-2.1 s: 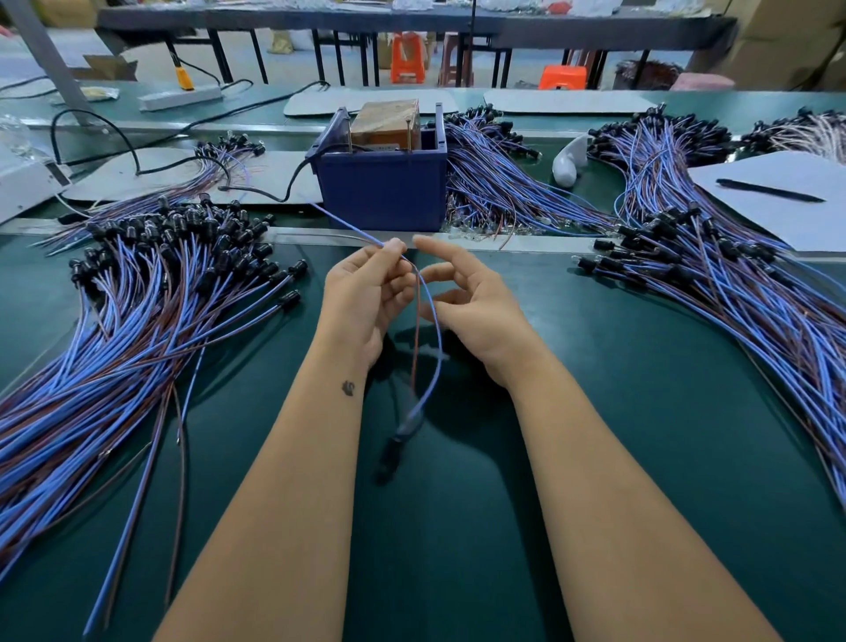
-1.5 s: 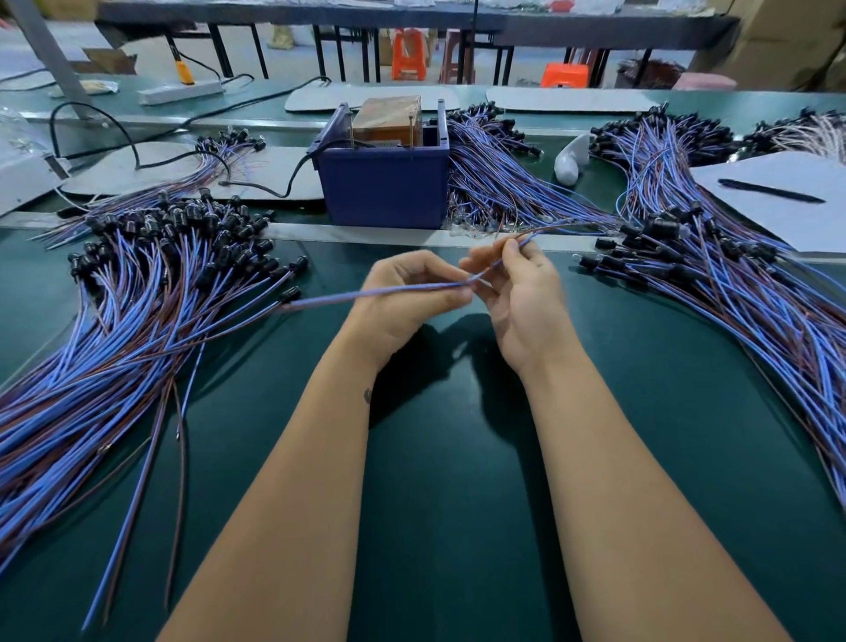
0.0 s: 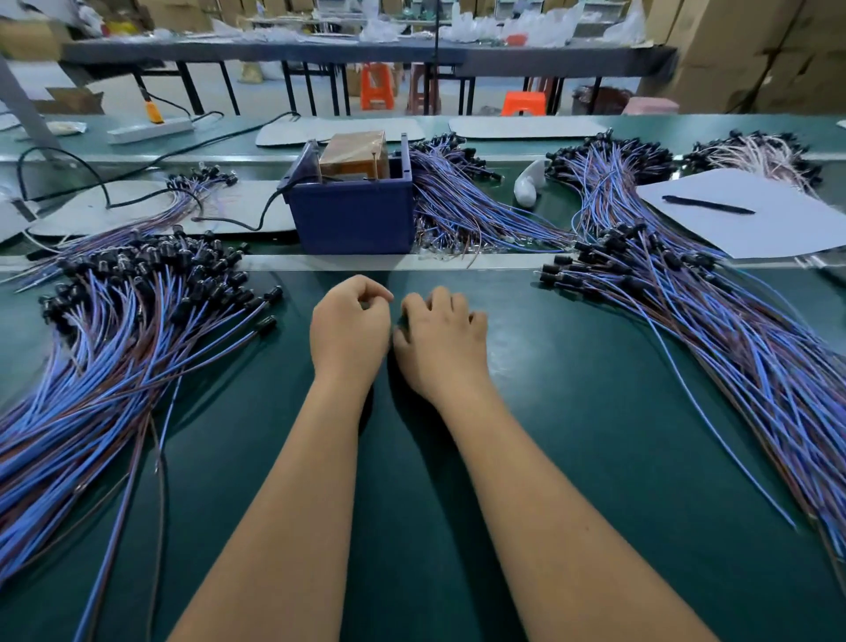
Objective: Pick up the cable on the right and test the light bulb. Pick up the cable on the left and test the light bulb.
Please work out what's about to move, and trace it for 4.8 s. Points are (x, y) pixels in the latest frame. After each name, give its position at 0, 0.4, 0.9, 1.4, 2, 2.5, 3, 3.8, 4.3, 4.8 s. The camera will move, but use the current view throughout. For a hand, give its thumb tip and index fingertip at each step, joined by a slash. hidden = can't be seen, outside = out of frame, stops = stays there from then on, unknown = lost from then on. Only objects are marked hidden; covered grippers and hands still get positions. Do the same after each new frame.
blue and brown bulb cable: (156, 381) (153, 385) (163, 379) (339, 300) (395, 297) (393, 301) (387, 310) (419, 302) (419, 303) (413, 309)
left hand: (372, 306)/(394, 300) (280, 325)/(272, 297) (289, 306)/(288, 301) (414, 278)/(451, 314) (455, 334)/(446, 396) (371, 288)/(385, 270) (383, 283)/(405, 287) (360, 297)/(389, 294) (312, 285)/(326, 273) (306, 294)/(317, 282)
right hand: (399, 319)/(410, 311) (399, 317)/(411, 303) (404, 319)/(410, 318) (421, 276)/(401, 300) (406, 299)/(396, 291) (406, 309)/(401, 304) (384, 312)/(380, 322) (419, 284)/(400, 286) (421, 295)/(405, 287) (416, 305)/(400, 307)

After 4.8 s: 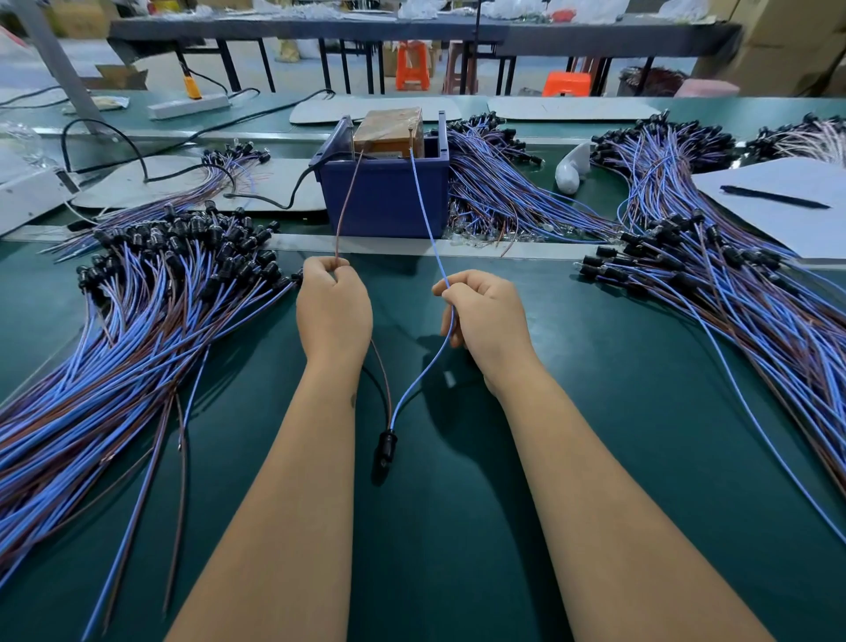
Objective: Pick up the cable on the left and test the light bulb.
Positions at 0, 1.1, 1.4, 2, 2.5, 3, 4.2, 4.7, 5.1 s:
blue and brown bulb cable: (451, 297) (448, 296) (449, 297) (447, 300) (448, 297) (432, 293) (574, 378) (718, 346) (710, 387)
left hand: (337, 275)/(349, 263) (316, 268)/(330, 252) (341, 269)/(360, 253) (351, 271)/(374, 261) (355, 271)/(376, 260) (424, 259)/(431, 268) (449, 323)/(467, 313) (450, 324)/(469, 316) (347, 298)/(353, 277)
right hand: (451, 292)/(434, 294) (449, 291)/(431, 292) (449, 293)/(431, 293) (447, 294)/(429, 295) (449, 290)/(432, 290) (438, 275)/(413, 285) (532, 285)/(521, 305) (619, 285)/(618, 259) (452, 303)/(441, 303)

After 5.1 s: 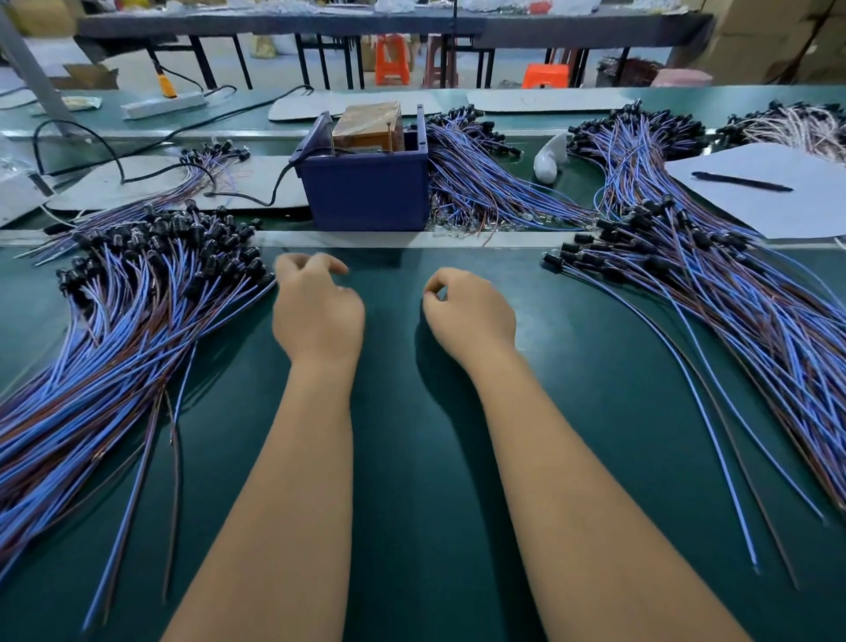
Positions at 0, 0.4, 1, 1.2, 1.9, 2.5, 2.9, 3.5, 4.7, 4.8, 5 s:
blue and brown bulb cable: hidden hidden (199, 362) (209, 342) (301, 292) (429, 316) (420, 322) (435, 300) (432, 286) stops
left hand: (333, 291)/(338, 271) (309, 298)/(301, 281) (313, 288)/(299, 260) (316, 277)/(308, 257) (432, 273)/(432, 333) (343, 246)/(368, 237) (376, 263)/(406, 248) (370, 260)/(396, 266) (326, 267)/(347, 261) (324, 267)/(342, 259) (319, 266)/(341, 264)
right hand: (436, 292)/(426, 293) (438, 295)/(426, 299) (439, 293)/(431, 299) (433, 293)/(426, 304) (444, 249)/(423, 255) (406, 296)/(397, 282) (408, 308)/(398, 295) (433, 278)/(425, 273) (430, 276)/(420, 274) stops

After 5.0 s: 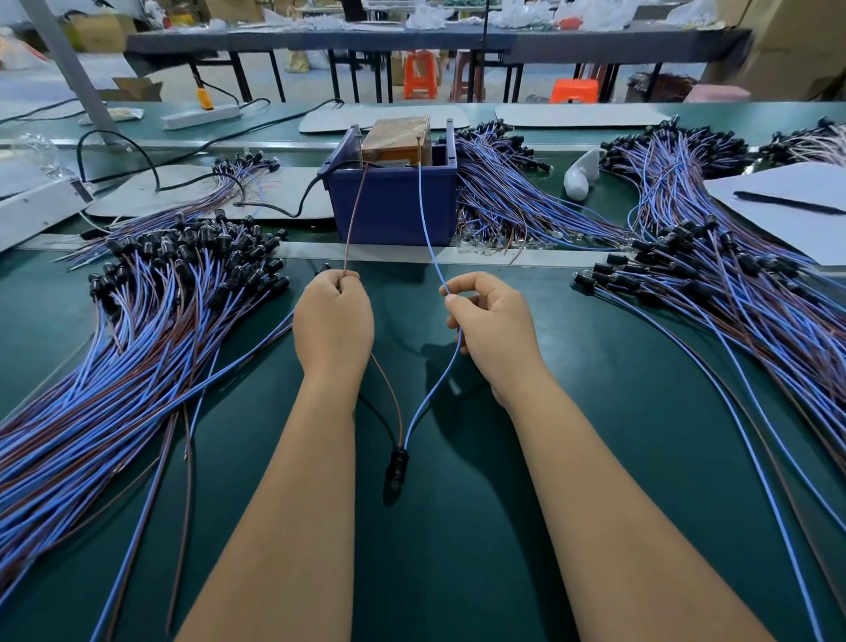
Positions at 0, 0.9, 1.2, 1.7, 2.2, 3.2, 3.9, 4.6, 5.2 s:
blue and brown bulb cable: (453, 307) (461, 302) (463, 302) (470, 299) (458, 309) (461, 290) (530, 348) (716, 432) (734, 361)
left hand: (341, 281)/(363, 280) (331, 284)/(348, 271) (332, 282)/(349, 275) (331, 282)/(348, 271) (379, 279)/(402, 282) (454, 291)/(460, 282) (460, 321)/(482, 308) (448, 324)/(464, 308) (445, 323)/(459, 302)
right hand: (452, 298)/(441, 295) (460, 296)/(450, 293) (462, 296)/(455, 291) (474, 296)/(464, 289) (456, 297)/(448, 292) (459, 295)/(455, 298) (510, 291)/(505, 277) (532, 324)/(529, 306) (602, 322)/(630, 308)

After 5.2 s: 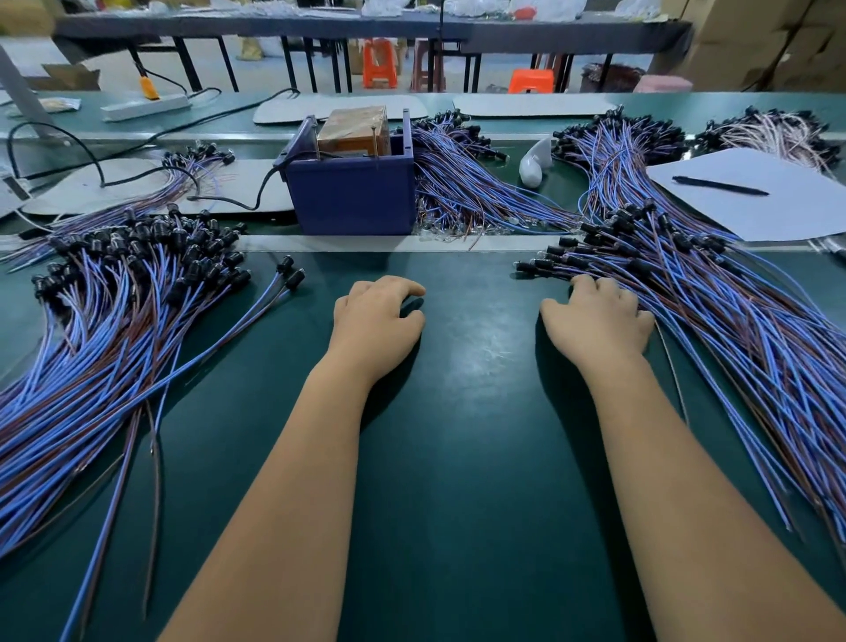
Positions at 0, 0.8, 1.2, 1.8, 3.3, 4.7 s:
blue and brown bulb cable: (177, 372) (177, 372) (175, 377) (188, 360) (385, 303) (357, 303)
left hand: (409, 308)/(423, 287) (316, 288)/(309, 269) (312, 297)/(301, 295) (328, 285)/(330, 268) (340, 252)/(390, 257) (355, 265)/(384, 277)
right hand: (555, 300)/(581, 286) (397, 296)/(388, 301) (397, 304)/(387, 310) (403, 299)/(388, 298) (399, 305)/(401, 307) (432, 254)/(416, 257)

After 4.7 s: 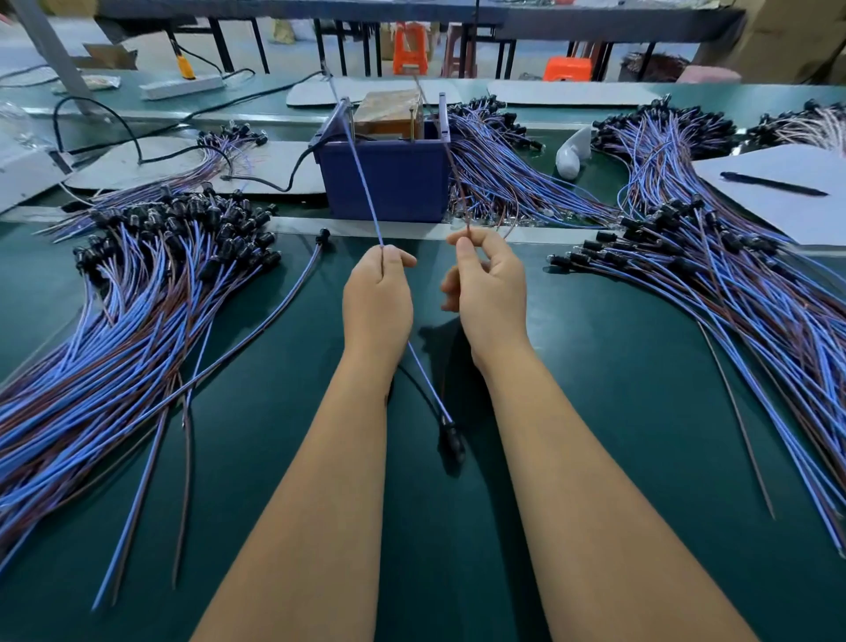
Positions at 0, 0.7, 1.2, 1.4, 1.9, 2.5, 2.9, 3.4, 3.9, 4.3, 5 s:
blue and brown bulb cable: (390, 289) (359, 276) (365, 271) (372, 270) (381, 273) (370, 274) (358, 272) (343, 268) (342, 268) (338, 266) (412, 281)
left hand: (386, 250)/(416, 264) (351, 264)/(370, 250) (356, 263)/(378, 253) (363, 265)/(387, 255) (374, 267)/(401, 260) (361, 267)/(387, 259) (350, 265)/(375, 254) (336, 267)/(354, 253) (336, 268)/(355, 254) (332, 268)/(350, 253) (414, 255)/(422, 260)
right hand: (466, 242)/(449, 245) (471, 244)/(456, 245) (480, 253)/(459, 245) (485, 256)/(464, 244) (467, 248)/(451, 237) (459, 249)/(444, 240) (458, 249)/(442, 239) (460, 250)/(444, 242) (457, 249)/(441, 238) (457, 249)/(440, 236) (412, 272)/(411, 281)

